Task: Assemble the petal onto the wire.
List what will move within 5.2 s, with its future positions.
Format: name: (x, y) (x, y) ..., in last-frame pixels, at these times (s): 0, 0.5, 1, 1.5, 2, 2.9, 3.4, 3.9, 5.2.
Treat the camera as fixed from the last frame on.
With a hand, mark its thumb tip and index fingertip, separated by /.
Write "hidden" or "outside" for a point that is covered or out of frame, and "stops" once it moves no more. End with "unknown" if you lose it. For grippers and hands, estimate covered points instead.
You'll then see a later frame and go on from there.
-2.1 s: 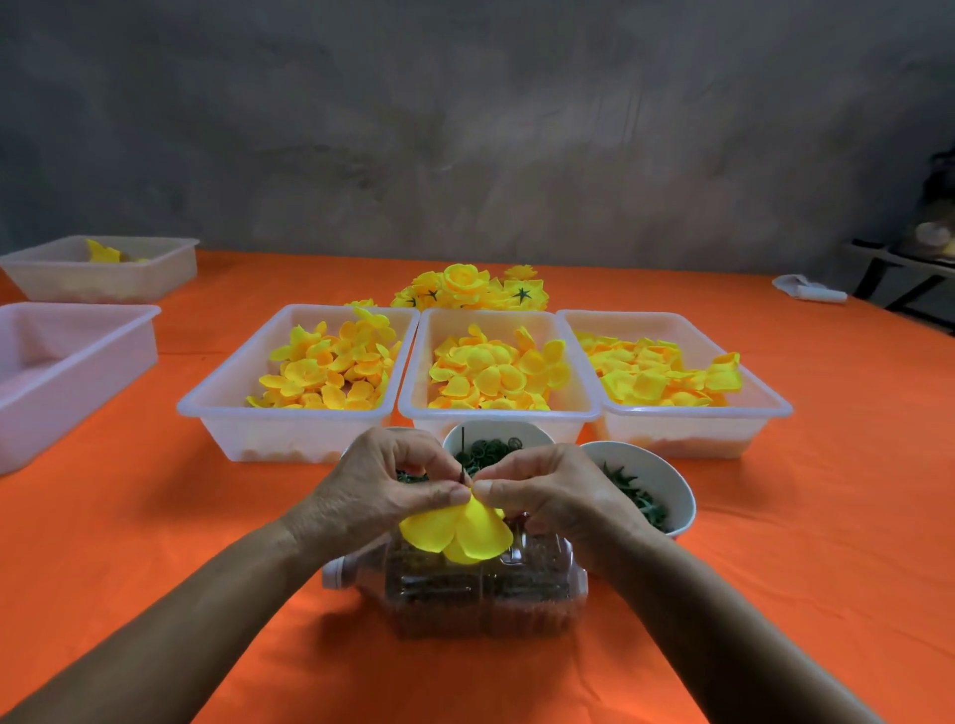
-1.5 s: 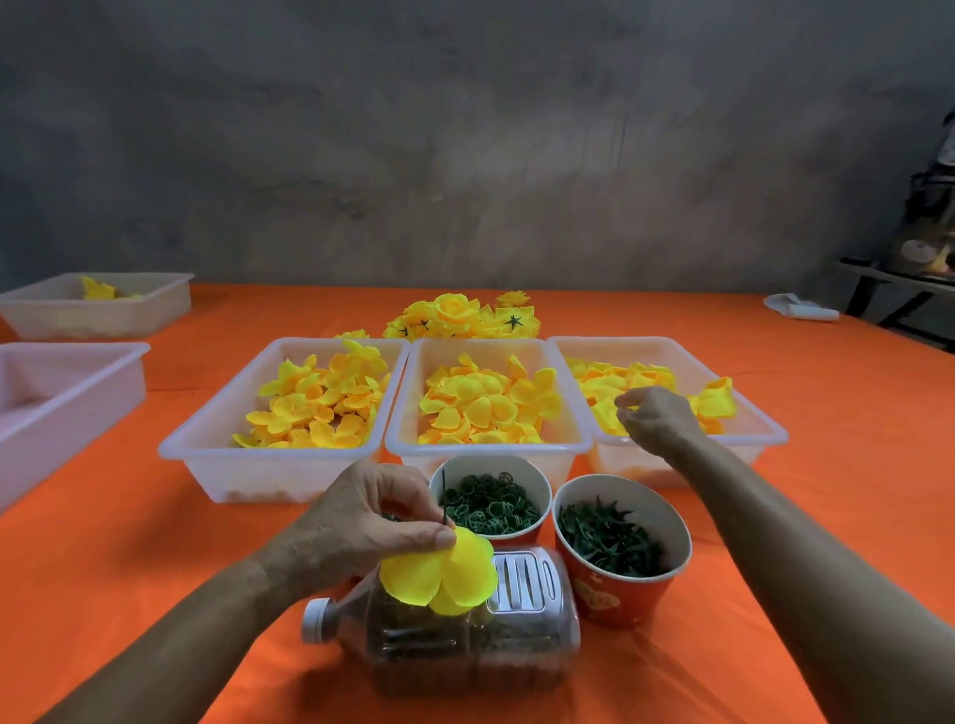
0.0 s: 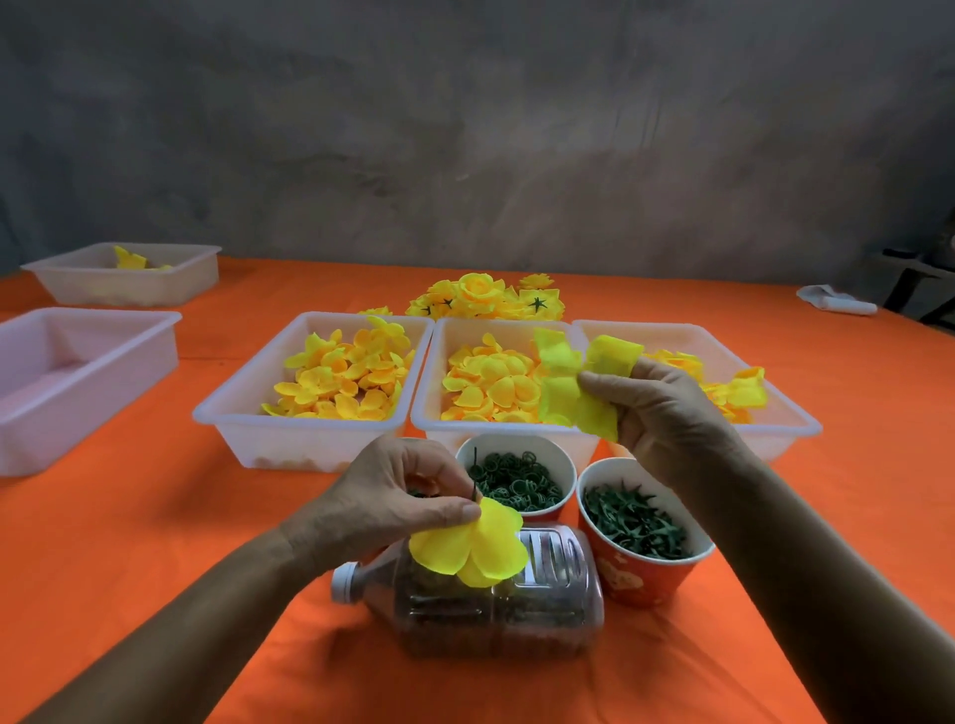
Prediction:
yellow fabric flower on wire: (470, 543) (453, 557) stops
yellow four-lobed fabric petal: (585, 382) (492, 399) (472, 427) (477, 438) (476, 446) (477, 449) (478, 467) (476, 486) (474, 516)
left hand: (477, 512)/(474, 499) (445, 347)/(459, 386) (468, 415)/(472, 409) (479, 450)/(465, 437) (475, 452)/(466, 450) (478, 457)/(470, 448) (477, 443)/(463, 430) (459, 473)/(455, 460) (456, 513)/(451, 489)
right hand: (579, 382)/(572, 360) (484, 403)/(470, 372) (479, 437)/(461, 412) (470, 444)/(481, 413) (468, 450)/(487, 417) (474, 454)/(475, 436) (478, 472)/(478, 448) (473, 475)/(470, 453) (470, 508)/(467, 485)

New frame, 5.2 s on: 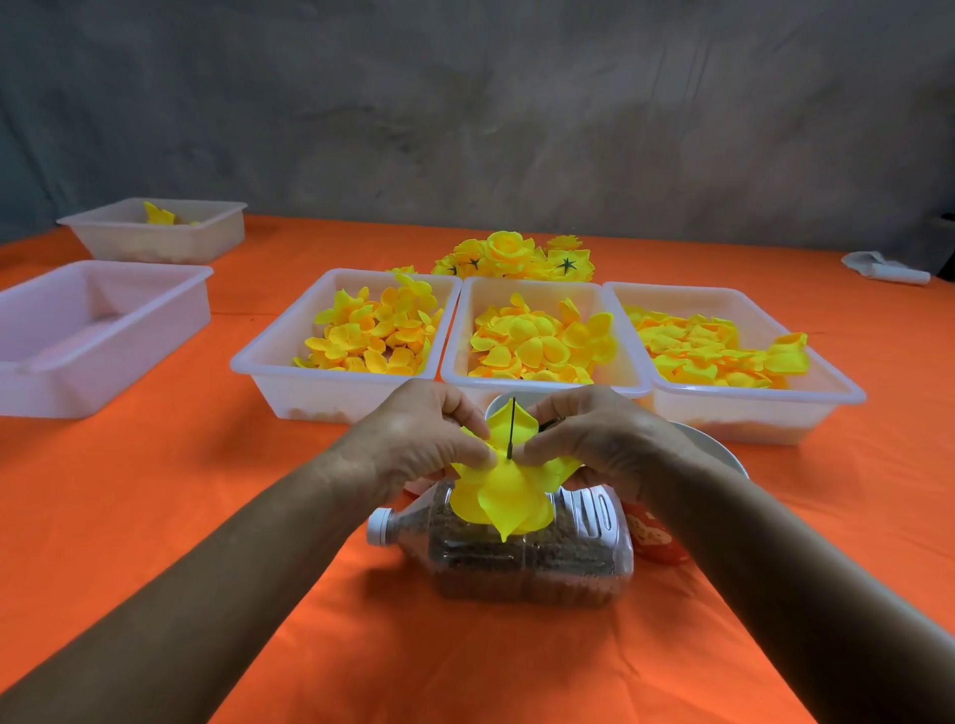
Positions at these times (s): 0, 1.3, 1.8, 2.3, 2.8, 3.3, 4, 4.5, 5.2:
yellow four-lobed fabric petal: hidden hidden (681, 354) (704, 335) (736, 261) (563, 378) (502, 344) (510, 375) (512, 398)
left hand: (492, 462)/(487, 439) (531, 466)/(512, 460) (530, 459)/(513, 455) (529, 464)/(508, 458) (529, 464)/(509, 456) (481, 430)/(506, 406) (506, 342)/(498, 329) (512, 369)/(510, 367) (522, 389)/(519, 392)
right hand: (506, 458)/(503, 436) (702, 350)/(703, 344) (702, 363)/(699, 355) (719, 336)/(716, 353) (694, 296)/(710, 292) (586, 353)/(587, 345) (583, 297)/(541, 309) (522, 392)/(518, 335) (514, 400)/(515, 371)

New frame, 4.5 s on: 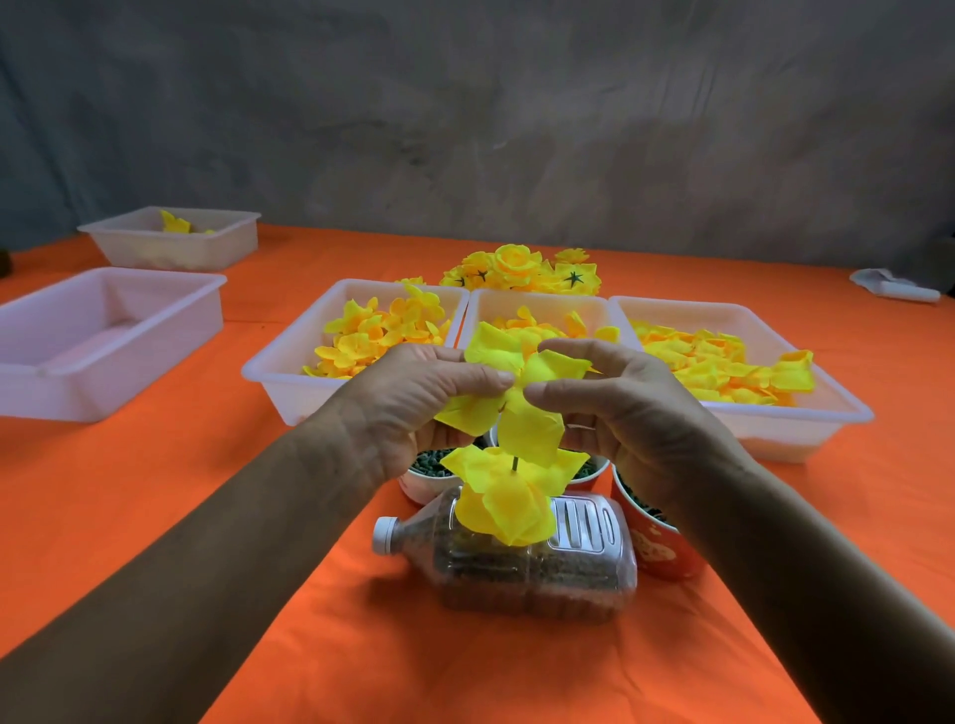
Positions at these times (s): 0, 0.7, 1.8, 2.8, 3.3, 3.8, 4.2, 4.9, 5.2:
yellow four-lobed fabric petal: (516, 388) (518, 411) (522, 413) (521, 429) (520, 423) (520, 440) (520, 450) (516, 458) (516, 458)
left hand: (519, 383)/(517, 381) (528, 402)/(526, 405) (523, 414)/(521, 408) (516, 426)/(514, 402) (512, 424)/(511, 394) (510, 429)/(515, 406) (509, 441)/(515, 412) (513, 451)/(519, 420) (515, 449)/(520, 420)
right hand: (528, 406)/(525, 350) (521, 413)/(521, 384) (519, 414)/(519, 390) (518, 429)/(526, 409) (519, 414)/(534, 397) (511, 431)/(533, 386) (516, 446)/(535, 427) (523, 453)/(551, 427) (523, 457)/(525, 418)

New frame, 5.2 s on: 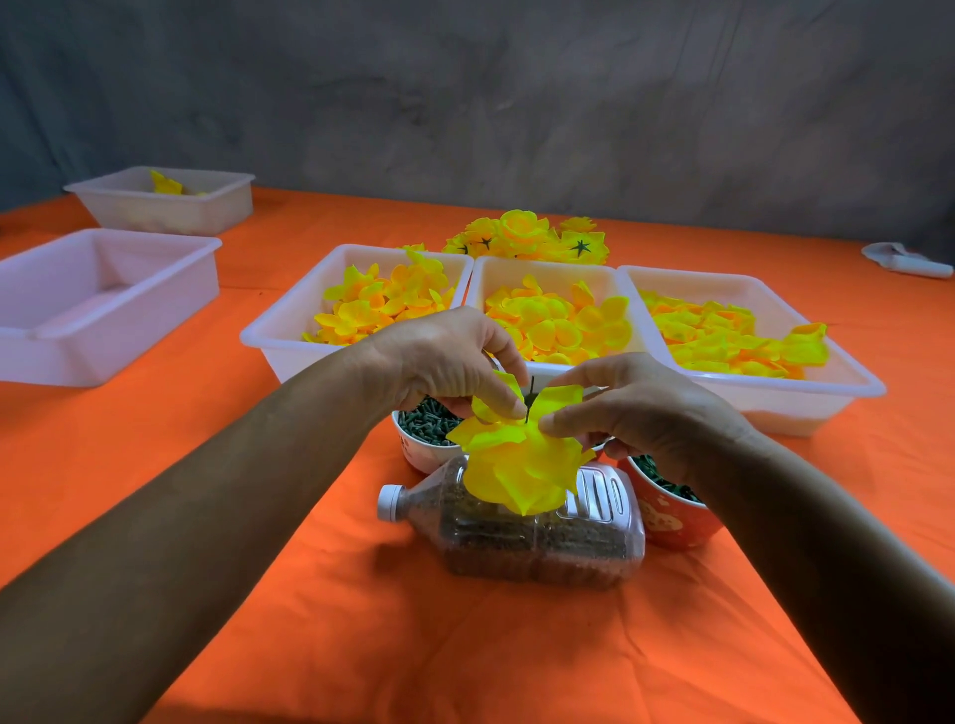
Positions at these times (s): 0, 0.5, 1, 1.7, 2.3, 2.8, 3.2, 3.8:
yellow four-lobed fabric petal: (525, 427) (523, 433) (520, 443) (522, 440) (519, 452) (532, 455) stops
left hand: (524, 418)/(529, 389) (515, 440)/(527, 397) (514, 448)/(531, 406) (516, 445)/(526, 382) (532, 444)/(521, 434) stops
right hand: (533, 426)/(534, 386) (530, 428)/(537, 387) (529, 447)/(528, 409) (527, 441)/(521, 403) (521, 441)/(523, 433) (668, 332)/(667, 332) (692, 363)/(703, 378) (731, 332)/(742, 324)

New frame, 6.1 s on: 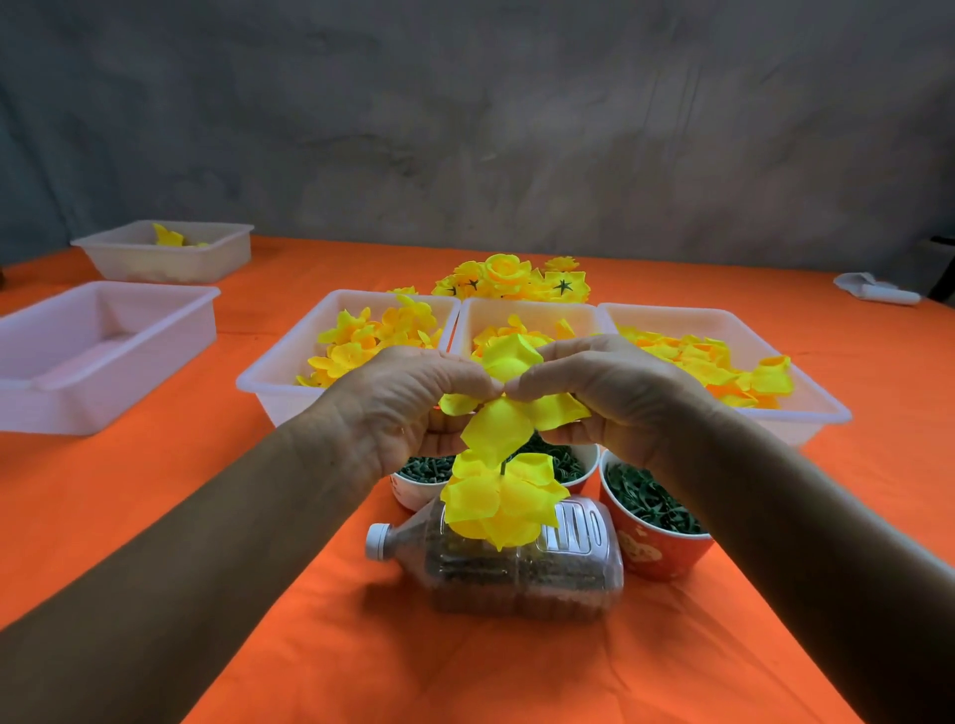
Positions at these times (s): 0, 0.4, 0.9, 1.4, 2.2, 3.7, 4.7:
yellow four-lobed fabric petal: (507, 399) (506, 400) (507, 419) (509, 420) (509, 423) stops
left hand: (495, 378)/(490, 371) (488, 382)/(489, 374) (495, 402)/(499, 394) (489, 403)/(497, 398) (495, 418)/(509, 403) (503, 427)/(515, 401) (499, 428)/(503, 396)
right hand: (500, 397)/(505, 379) (495, 402)/(512, 391) (499, 418)/(520, 394) (504, 425)/(522, 407) (504, 423)/(513, 404) (503, 424)/(511, 403) (500, 419)/(505, 408)

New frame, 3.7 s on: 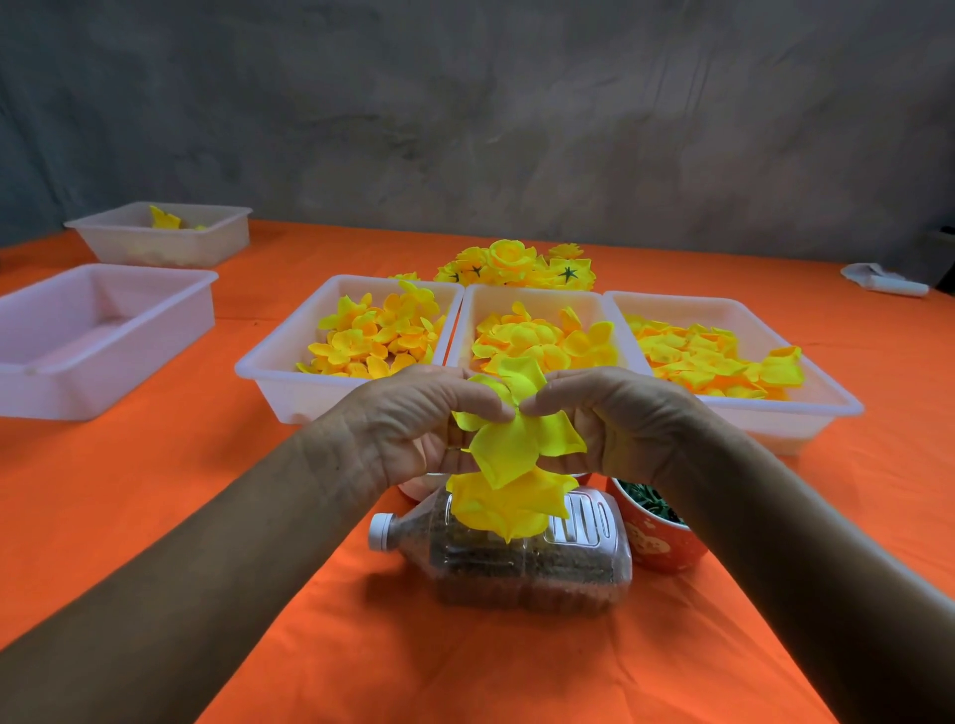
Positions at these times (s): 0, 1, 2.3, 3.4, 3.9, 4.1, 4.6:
yellow four-lobed fabric petal: (516, 418) (516, 418) (516, 445) (512, 472) (509, 485) stops
left hand: (513, 417)/(524, 390) (509, 417)/(512, 384) (504, 440)/(499, 413) (502, 465)/(491, 434) (506, 471)/(523, 451) (528, 468)/(521, 459) (517, 468)/(502, 467)
right hand: (512, 414)/(521, 392) (510, 408)/(515, 397) (510, 439)/(513, 412) (511, 469)/(511, 440) (509, 454)/(507, 445) (513, 457)/(505, 451) (506, 467)/(504, 453)

